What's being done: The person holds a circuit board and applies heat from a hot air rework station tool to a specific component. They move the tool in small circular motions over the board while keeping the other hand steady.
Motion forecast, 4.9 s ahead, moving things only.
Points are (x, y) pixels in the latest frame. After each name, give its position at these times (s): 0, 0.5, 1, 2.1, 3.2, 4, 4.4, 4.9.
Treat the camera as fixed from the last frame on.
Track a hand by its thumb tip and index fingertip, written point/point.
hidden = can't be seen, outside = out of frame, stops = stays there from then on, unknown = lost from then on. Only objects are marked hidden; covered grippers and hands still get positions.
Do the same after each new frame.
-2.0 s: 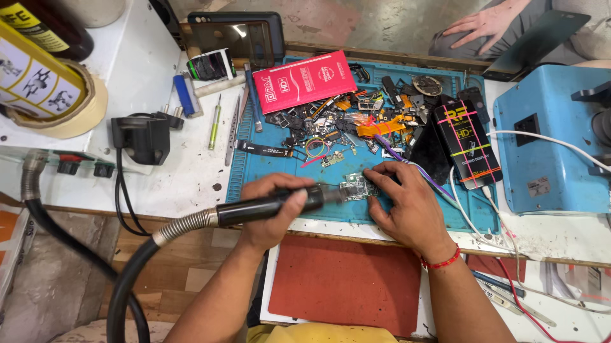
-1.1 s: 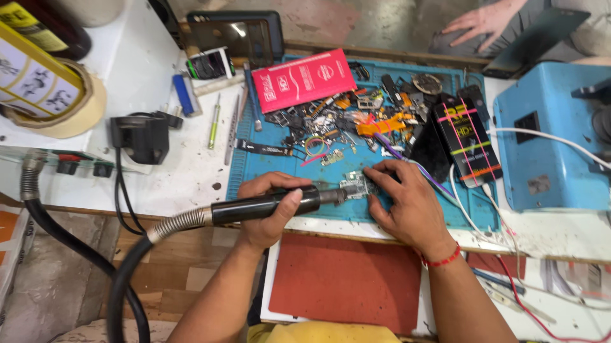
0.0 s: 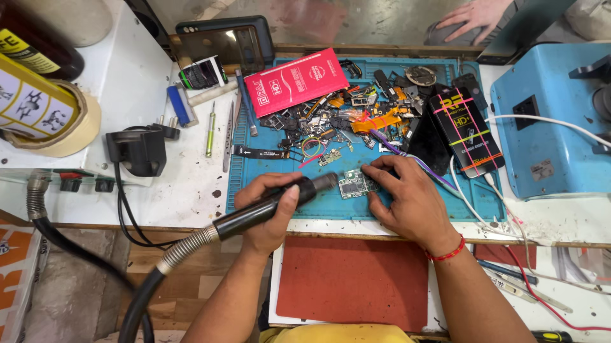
left hand: (296, 189)/(292, 180) (300, 195)/(299, 187) (308, 209)/(304, 198) (304, 200)/(302, 189) (306, 198)/(300, 186) (303, 197)/(300, 185) (303, 198)/(301, 187) (293, 196)/(290, 188)

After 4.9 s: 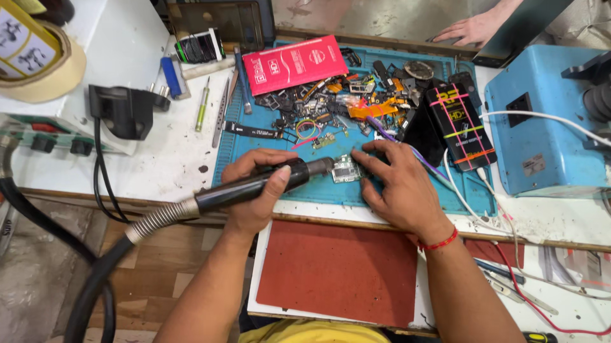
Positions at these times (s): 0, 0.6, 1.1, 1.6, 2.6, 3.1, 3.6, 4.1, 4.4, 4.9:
black hot air gun handpiece: (247, 189) (248, 177) (247, 175) (245, 181) (254, 183) (253, 182) (258, 183) (254, 184) (254, 182) (249, 189)
left hand: (286, 170)/(284, 164) (288, 161)/(289, 164) (286, 158)/(284, 160) (283, 162)/(287, 163) (294, 168)/(295, 162) (294, 166)/(295, 161) (300, 172)/(299, 164) (297, 167)/(296, 159) (295, 162)/(292, 155) (286, 168)/(286, 164)

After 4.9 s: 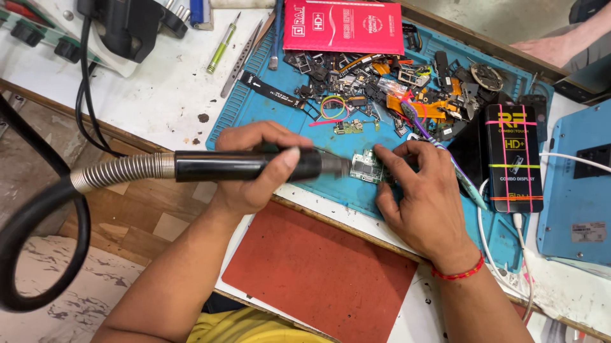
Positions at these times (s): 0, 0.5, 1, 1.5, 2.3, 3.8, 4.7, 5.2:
black hot air gun handpiece: (241, 166) (230, 160) (234, 157) (230, 159) (228, 156) (229, 141) (237, 145) (251, 164)
left hand: (292, 152)/(294, 147) (285, 142)/(287, 136) (289, 141)/(291, 138) (291, 148)/(290, 145) (281, 155)/(282, 146) (273, 131)/(283, 136) (284, 144)/(292, 145) (303, 158)/(304, 151)

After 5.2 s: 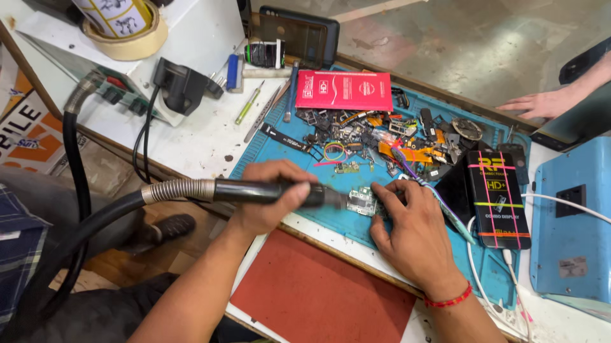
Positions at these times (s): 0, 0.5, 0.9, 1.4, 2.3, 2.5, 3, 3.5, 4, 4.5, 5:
black hot air gun handpiece: (263, 192) (259, 194) (259, 191) (258, 196) (256, 198) (255, 192) (254, 190) (257, 194) (253, 188) (252, 176) (256, 190)
left hand: (304, 189)/(306, 184) (302, 192)/(303, 186) (300, 184)/(303, 179) (300, 196)/(304, 191) (299, 184)/(296, 182) (296, 180)/(297, 179) (296, 183)/(297, 181) (299, 192)/(299, 192) (293, 183)/(294, 180) (290, 167)/(291, 171) (298, 183)/(299, 180)

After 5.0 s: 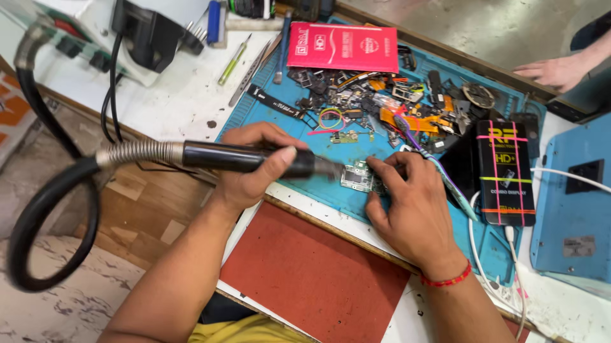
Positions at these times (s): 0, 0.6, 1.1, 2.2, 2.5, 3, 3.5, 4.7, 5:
black hot air gun handpiece: (243, 159) (250, 164) (251, 167) (251, 169) (244, 166) (238, 159) (233, 157) (242, 165) (249, 156)
left hand: (290, 153)/(292, 149) (300, 156)/(299, 150) (299, 170)/(302, 162) (299, 170)/(303, 163) (295, 160)/(293, 157) (286, 153)/(288, 152) (277, 143)/(279, 142) (294, 163)/(292, 155) (303, 153)/(301, 143)

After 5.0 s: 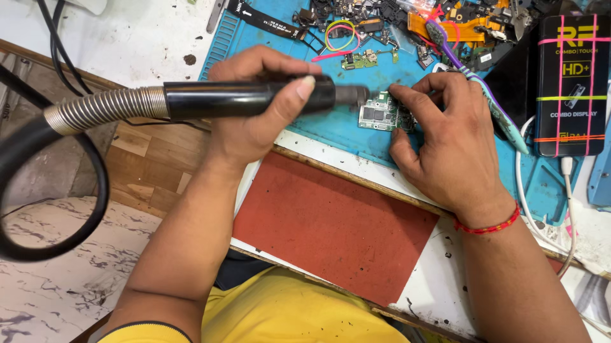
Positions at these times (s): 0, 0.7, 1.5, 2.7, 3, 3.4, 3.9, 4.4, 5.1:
black hot air gun handpiece: (242, 99) (238, 109) (241, 109) (241, 116) (237, 109) (234, 107) (240, 116) (239, 108) (244, 107)
left hand: (309, 86)/(305, 73) (305, 102)/(304, 86) (311, 103)/(307, 88) (307, 104)/(305, 94) (303, 100)/(300, 89) (303, 99)/(300, 90) (306, 107)/(303, 92) (305, 99)/(302, 86) (314, 106)/(311, 84)
right hand: (400, 134)/(394, 90) (402, 135)/(400, 90) (401, 134)/(397, 90) (402, 133)/(395, 87) (401, 134)/(395, 88) (404, 132)/(394, 89) (405, 133)/(395, 89) (403, 128)/(408, 80) (402, 131)/(400, 85)

